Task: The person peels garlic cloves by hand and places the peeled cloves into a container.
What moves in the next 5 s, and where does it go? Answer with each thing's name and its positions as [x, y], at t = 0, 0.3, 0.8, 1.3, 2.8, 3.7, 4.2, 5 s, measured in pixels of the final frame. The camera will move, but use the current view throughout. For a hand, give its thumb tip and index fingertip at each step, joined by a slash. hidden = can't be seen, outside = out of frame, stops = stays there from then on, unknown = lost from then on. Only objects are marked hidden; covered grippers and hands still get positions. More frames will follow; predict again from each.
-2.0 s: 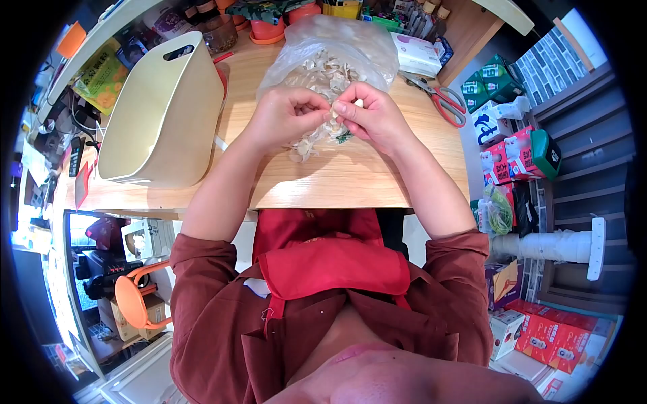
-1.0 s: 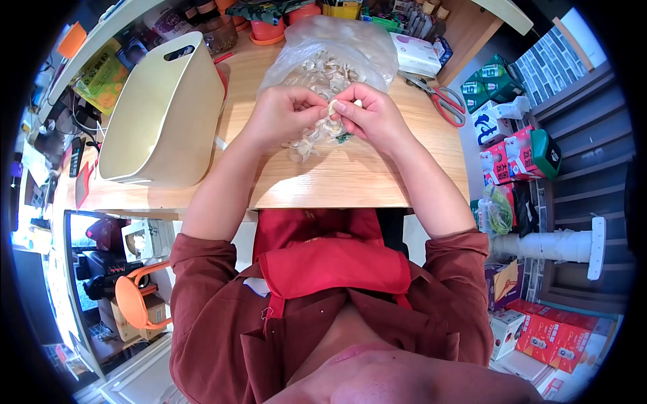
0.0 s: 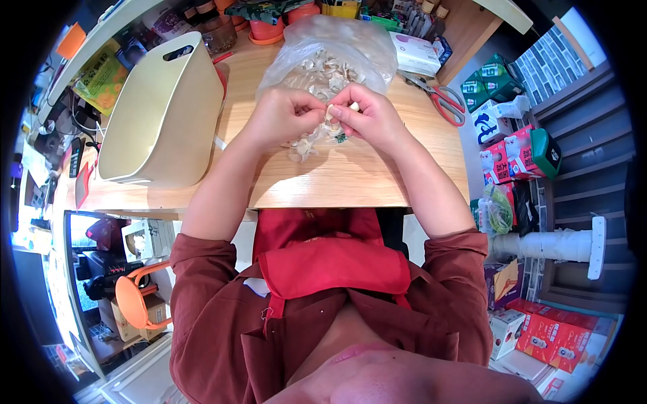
left hand: [322, 115]/[323, 112] [322, 115]/[325, 112] [322, 110]/[325, 104] [324, 114]/[325, 107] [321, 105]/[321, 100] [321, 106]/[323, 102] [317, 101]/[316, 102] [314, 106]/[311, 105]
right hand: [332, 111]/[334, 109] [334, 106]/[335, 104] [339, 100]/[338, 100] [333, 106]/[338, 103] [335, 104]/[335, 101] [334, 106]/[334, 102] stops

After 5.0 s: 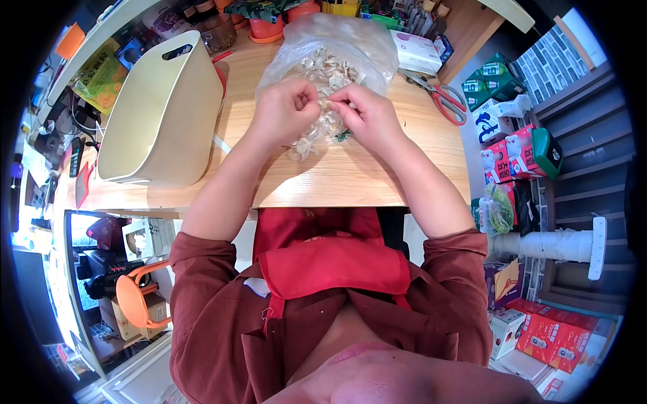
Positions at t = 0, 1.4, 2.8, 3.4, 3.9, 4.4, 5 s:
left hand: [314, 105]/[311, 104] [324, 102]/[330, 95] [324, 110]/[326, 113] [325, 110]/[327, 112] [324, 114]/[326, 112] [327, 105]/[327, 96] [317, 93]/[319, 90]

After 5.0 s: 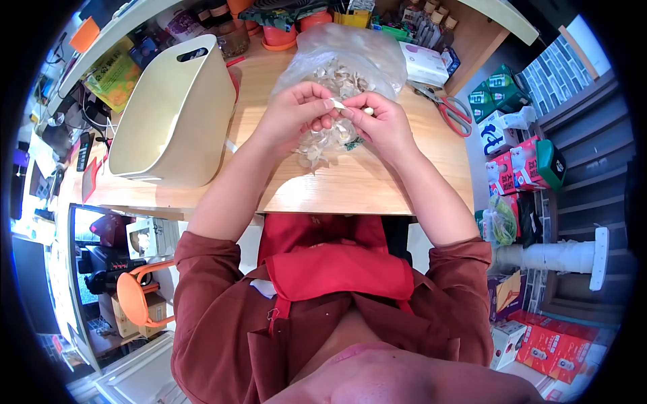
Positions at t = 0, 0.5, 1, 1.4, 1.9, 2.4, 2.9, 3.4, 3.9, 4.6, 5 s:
right hand: [346, 113]/[344, 109] [348, 113]/[348, 110] [345, 117]/[348, 113] [350, 112]/[352, 108] [347, 111]/[349, 103] [347, 109]/[349, 111] [350, 109]/[345, 102] [345, 116]/[347, 108] [348, 114]/[349, 112] [349, 116]/[352, 111] [356, 111]/[357, 105]

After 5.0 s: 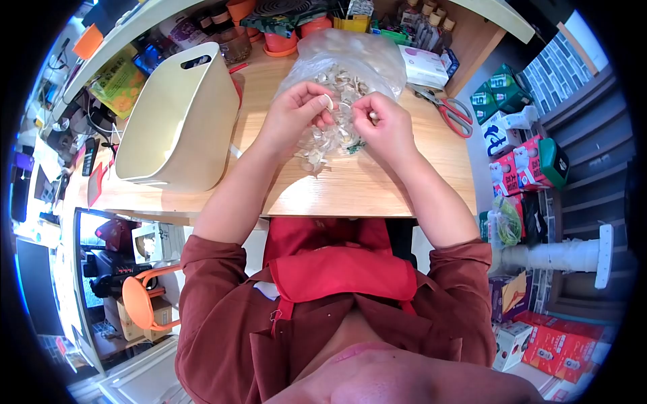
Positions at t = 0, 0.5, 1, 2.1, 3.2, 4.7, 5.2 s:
small garlic clove: [329, 102] [337, 104] [344, 115] hidden hidden hidden hidden
partial garlic bulb with stem: [315, 159] [315, 159] hidden hidden [329, 114] [340, 122] [333, 120]
garlic clove with papery skin: hidden hidden hidden hidden hidden [344, 108] [360, 90]
left hand: [327, 99]/[332, 95] [333, 110]/[336, 99] [341, 121]/[332, 105] [322, 175]/[328, 150] [327, 96]/[328, 105] [331, 100]/[337, 108] [332, 100]/[331, 106]
right hand: [356, 115]/[357, 109] [353, 108]/[352, 103] [352, 103]/[348, 102] [212, 99]/[206, 87] [326, 124]/[336, 108] [335, 114]/[345, 123] [355, 96]/[353, 96]

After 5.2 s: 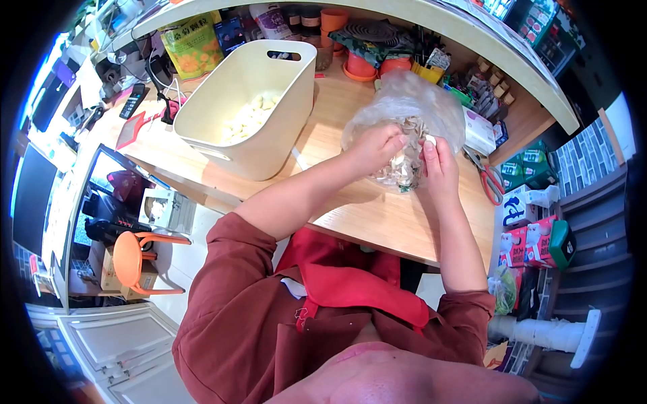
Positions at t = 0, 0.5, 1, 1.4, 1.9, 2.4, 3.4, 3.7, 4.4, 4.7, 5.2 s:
partial garlic bulb with stem: [398, 159] [384, 190] stops
garlic clove with papery skin: [430, 140] [412, 150] [410, 152] [407, 145] [408, 145] [407, 150] [408, 152] [408, 150] [397, 125] [402, 143] [407, 151]
left hand: [406, 141]/[401, 145] [403, 182]/[392, 178] [404, 151]/[403, 145] [407, 153]/[410, 140] [402, 149]/[413, 136] [405, 155]/[414, 142] [404, 159]/[412, 145] [402, 156]/[410, 143] [395, 126]/[404, 120] [402, 146]/[407, 132] [403, 158]/[404, 149]
right hand: [424, 144]/[421, 143] [410, 155]/[409, 145] [410, 155]/[413, 149] [410, 154]/[411, 148] [413, 153]/[412, 148] [409, 154]/[406, 151] [410, 158]/[408, 154] [412, 158]/[413, 158] [420, 154]/[422, 151] [422, 150]/[422, 144] [414, 154]/[413, 152]

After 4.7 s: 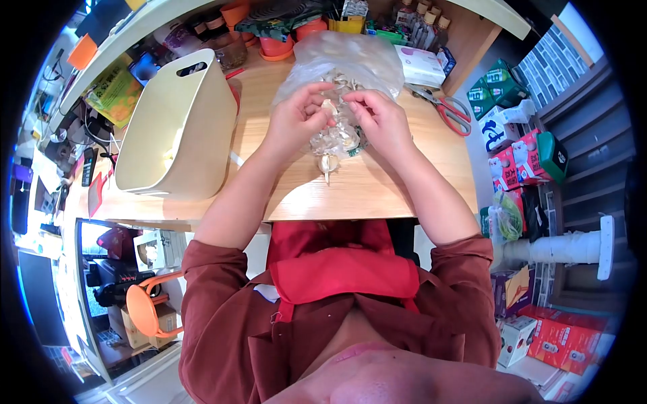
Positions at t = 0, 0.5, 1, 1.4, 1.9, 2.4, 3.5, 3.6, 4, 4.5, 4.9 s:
garlic clove with papery skin: [329, 107] [338, 114] [339, 116] stops
left hand: [329, 110]/[331, 94] [335, 122]/[333, 112] stops
right hand: [353, 106]/[350, 100] [345, 114]/[345, 112] [345, 115]/[344, 113] [343, 117]/[345, 115] [345, 117]/[347, 117] [346, 118]/[347, 117] [344, 116]/[343, 113] [346, 116]/[343, 113] [345, 114]/[344, 114] [347, 114]/[343, 113] [350, 115]/[347, 115]

